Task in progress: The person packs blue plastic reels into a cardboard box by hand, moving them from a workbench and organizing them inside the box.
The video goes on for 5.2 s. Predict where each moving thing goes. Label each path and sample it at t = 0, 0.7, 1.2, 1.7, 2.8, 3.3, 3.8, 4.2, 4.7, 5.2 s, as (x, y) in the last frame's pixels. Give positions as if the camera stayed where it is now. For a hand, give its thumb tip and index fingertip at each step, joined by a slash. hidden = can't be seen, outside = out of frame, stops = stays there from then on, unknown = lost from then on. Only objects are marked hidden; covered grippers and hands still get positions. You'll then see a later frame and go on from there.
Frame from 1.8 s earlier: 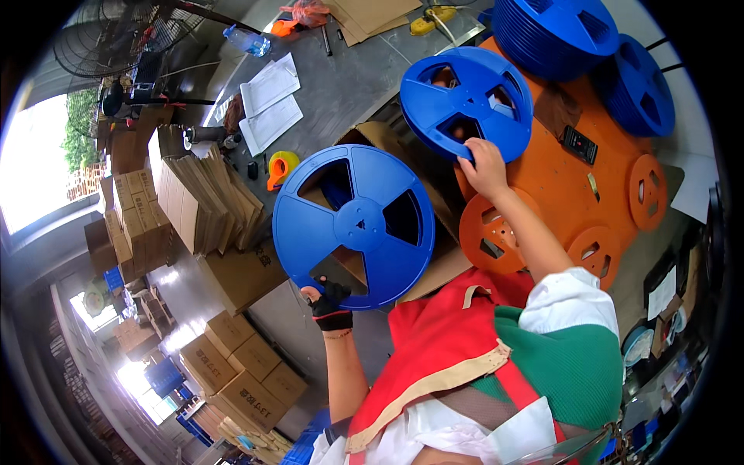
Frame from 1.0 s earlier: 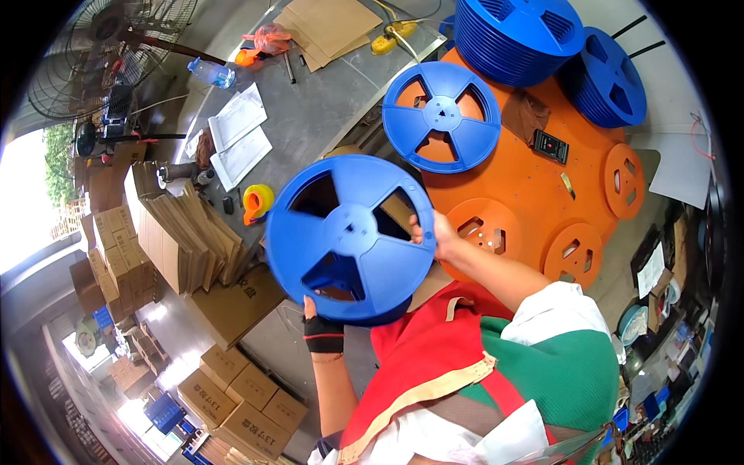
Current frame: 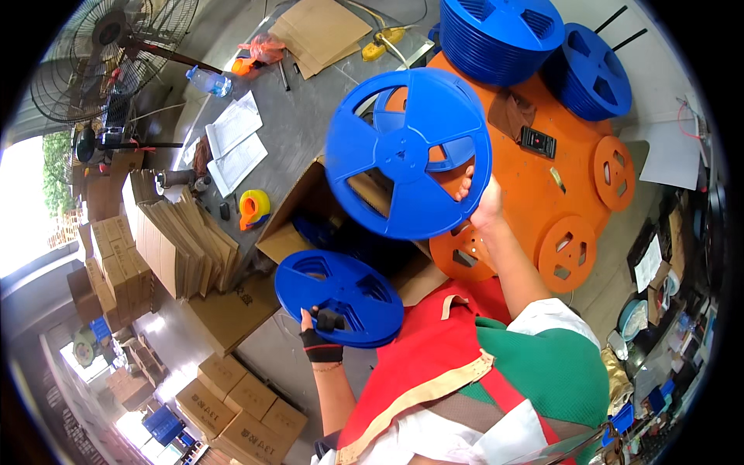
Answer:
bunch of blue plastic reels: (338, 302) (337, 293) (344, 296) (351, 273) (349, 281) (364, 260) (358, 299) (364, 300) (341, 302) (337, 337)
blue plastic reel: (407, 153) (338, 270) (343, 283) hidden hidden hidden hidden hidden hidden hidden
blue plastic reel: (428, 121) (431, 119) (426, 130) (354, 259) (351, 270) hidden hidden hidden hidden hidden
blue plastic reel: hidden hidden hidden (431, 118) (396, 183) (364, 249) (357, 284) (361, 286) (341, 291) (340, 330)
blue plastic reel: (506, 12) (506, 12) (506, 12) (506, 12) (506, 12) (506, 12) (502, 6) (509, 10) (455, 102) (440, 142)
left hand: (297, 309)/(314, 309) (305, 316)/(316, 316) (304, 309)/(318, 303) (306, 303)/(316, 302) (307, 300)/(322, 289) (333, 305)/(334, 296) (331, 335)/(340, 326) (334, 341)/(346, 328) (313, 359)/(320, 343) (288, 379)/(287, 361)
right hand: (483, 164)/(467, 173) (419, 174)/(426, 156) (479, 155)/(464, 162) (418, 214)/(415, 224) (473, 200)/(467, 204) (453, 160)/(451, 156) (446, 25)/(463, 24) (463, 44)/(473, 39) (467, 176)/(464, 165) (452, 204)/(450, 192)

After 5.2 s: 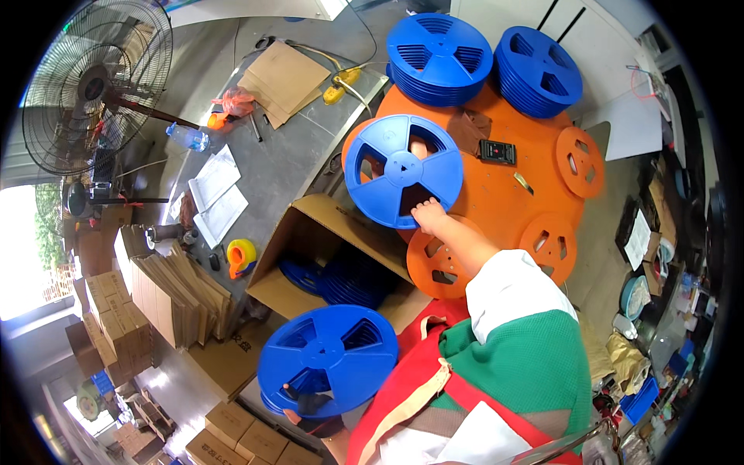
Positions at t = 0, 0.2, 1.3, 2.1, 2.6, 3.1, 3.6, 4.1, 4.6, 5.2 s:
bunch of blue plastic reels: (328, 364) (323, 359) (331, 335) (322, 343) (336, 337) (333, 337) (327, 333) (338, 345) (354, 336) (351, 361)
blue plastic reel: (328, 356) (323, 354) (334, 325) hidden hidden hidden hidden hidden hidden hidden
blue plastic reel: (403, 170) (405, 169) (406, 169) (342, 289) (339, 327) (337, 329) hidden hidden hidden hidden
blue plastic reel: hidden hidden hidden (404, 175) (403, 170) (370, 199) (327, 329) (349, 331) (362, 315) hidden
left hand: (286, 408)/(283, 391) (284, 401)/(281, 379) (309, 377)/(312, 363) (303, 378)/(314, 354) (319, 383)/(317, 368) (314, 377)/(314, 360) (327, 378)/(322, 360) (379, 367)/(370, 350) (377, 363)/(374, 351) (377, 391)/(375, 377)
right hand: (425, 226)/(421, 215) (409, 226)/(411, 214) (417, 223)/(418, 206) (417, 256)/(408, 269) (420, 228)/(420, 208) (443, 196)/(425, 208) (400, 266)/(396, 270) (376, 350)/(377, 320) (375, 331)/(380, 314) (308, 283)/(317, 276)

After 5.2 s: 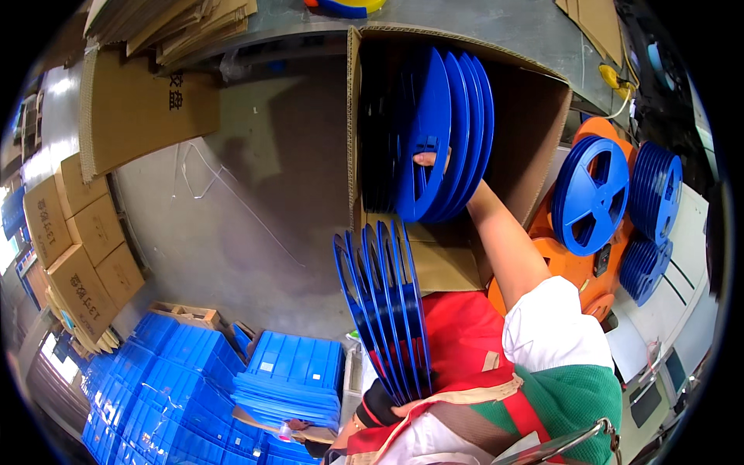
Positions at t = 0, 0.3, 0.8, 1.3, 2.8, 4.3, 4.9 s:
bunch of blue plastic reels: (384, 308) (384, 303) (401, 304) (451, 270) (386, 254) (497, 188) (455, 149)
small bunch of blue reels: (444, 136) (420, 133) (398, 104) (398, 104) hidden hidden hidden
left hand: (425, 397)/(424, 370) (420, 399)/(420, 375) (443, 395)/(445, 375) (490, 362)/(492, 345) (419, 319)/(412, 306) (441, 327)/(428, 301) (436, 327)/(424, 306)
right hand: (429, 139)/(419, 133) (414, 133)/(399, 138) (454, 247)/(444, 253) (450, 316)/(439, 305) (455, 139)/(436, 145) (473, 206)/(463, 194) (460, 151)/(440, 157)

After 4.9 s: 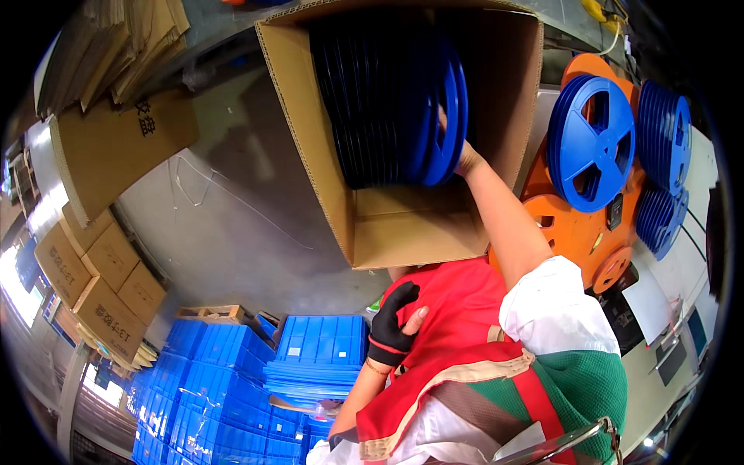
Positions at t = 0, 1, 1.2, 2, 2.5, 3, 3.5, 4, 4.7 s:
blue plastic reel: (595, 144) (624, 174) (626, 201) (538, 251) (531, 245) hidden hidden hidden hidden
blue plastic reel: hidden (633, 165) (633, 165) (603, 152) (582, 175) (531, 287) (504, 310) hidden hidden
blue plastic reel: hidden hidden hidden hidden (629, 176) (579, 134) (638, 174) (597, 202) (445, 280)
bunch of blue plastic reels: hidden hidden hidden hidden hidden (466, 263) (448, 287) (526, 280) (405, 278)
left hand: (425, 309)/(411, 287) (456, 322)/(441, 294) (431, 248)/(432, 222) (391, 320)/(412, 272) (436, 262)/(449, 221) (436, 287)/(434, 296) (393, 302)/(413, 293) (505, 320)/(513, 251) (353, 310)/(368, 308)
right hand: (433, 112)/(414, 121) (581, 218)/(589, 209) (628, 255)/(618, 247) (560, 196)/(571, 186) (600, 230)/(597, 232) (535, 175)/(549, 162) (626, 233)/(618, 219) (615, 243)/(617, 248) (664, 110)/(670, 118)

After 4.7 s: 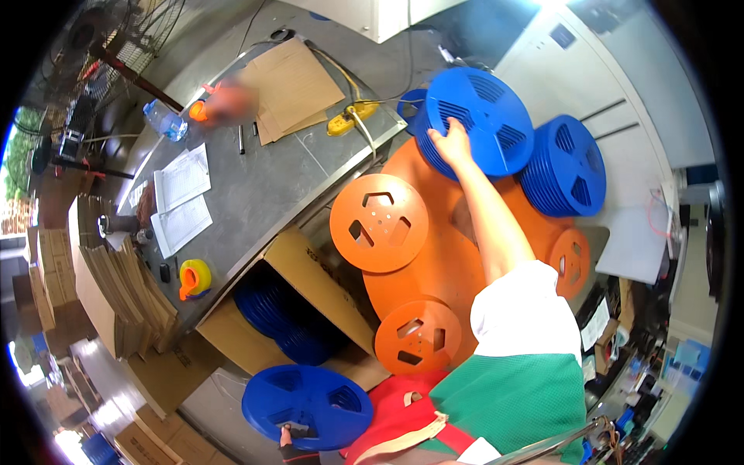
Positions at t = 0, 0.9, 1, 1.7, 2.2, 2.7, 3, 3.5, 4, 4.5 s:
blue plastic reel: (307, 403) (314, 394) (315, 393) (303, 418) (281, 409) hidden hidden hidden hidden hidden
blue plastic reel: (479, 120) (454, 145) (437, 166) (393, 240) (328, 357) (296, 426) (295, 432) (297, 434) hidden hidden
blue plastic reel: hidden hidden hidden hidden (390, 258) (390, 258) (388, 247) (338, 348) (299, 438) (293, 447)
blue plastic reel: hidden hidden hidden hidden hidden hidden hidden (387, 254) (387, 254) (367, 278)
stack of blue plastic reels: (473, 124) (454, 150) (437, 170) (388, 236) stops
bunch of blue plastic reels: (307, 408) (315, 401) (315, 399) (303, 418) (282, 413) (293, 408) (292, 421) (293, 420) (294, 413) (291, 423)
left hand: (279, 426)/(289, 425) (297, 428)/(305, 426) (296, 426)/(304, 425) (268, 439)/(277, 436) (244, 435)/(253, 414) (245, 447)/(258, 434) (252, 447)/(262, 434) (264, 443)/(267, 422) (265, 455)/(270, 440) (270, 456)/(271, 440)
right hand: (432, 129)/(453, 118) (409, 197)/(416, 181) (398, 229)/(404, 210) (380, 304)/(383, 289) (429, 327)/(407, 333) (371, 334)/(372, 329) (385, 300)/(392, 284) (437, 325)/(416, 336) (364, 317)/(366, 310) (374, 326)/(379, 312)

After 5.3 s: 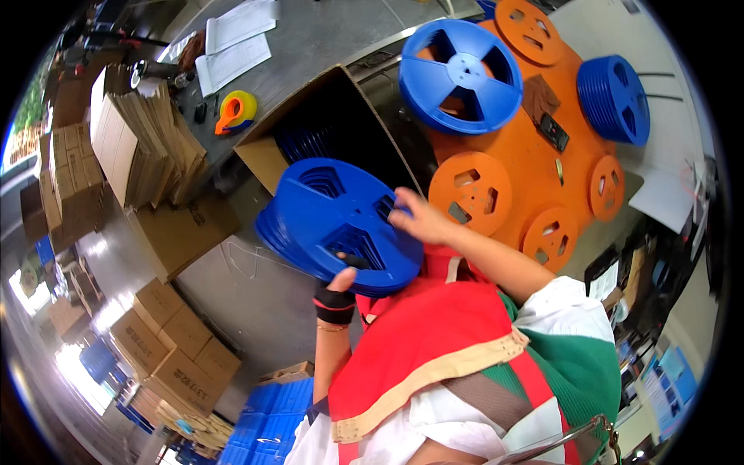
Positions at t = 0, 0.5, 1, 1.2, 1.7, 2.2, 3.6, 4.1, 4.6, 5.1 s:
blue plastic reel: (349, 221) (383, 203) hidden hidden hidden hidden hidden hidden hidden hidden
bunch of blue plastic reels: (341, 228) (361, 218) (339, 225) (332, 232) (332, 233) (333, 230) (367, 135) (373, 136) (375, 137) (357, 157)
small bunch of blue reels: hidden hidden (384, 142) (375, 135) (377, 135) (367, 144) hidden hidden hidden hidden
left hand: (351, 273)/(342, 254) (405, 250)/(402, 234) (361, 249)/(365, 242) (351, 256)/(356, 248) (352, 260)/(356, 254) (354, 258)/(357, 251) (387, 270)/(378, 261) (385, 270)/(378, 263) (387, 270)/(380, 262) (380, 265)/(373, 258)
right hand: (394, 216)/(400, 192) (391, 241)/(383, 228) (378, 155)/(375, 159) (370, 139)/(367, 144) (379, 139)/(378, 144) (376, 131)/(370, 141) (383, 138)/(379, 143) (388, 137)/(383, 143) (379, 135)/(374, 141) (412, 148)/(412, 130)

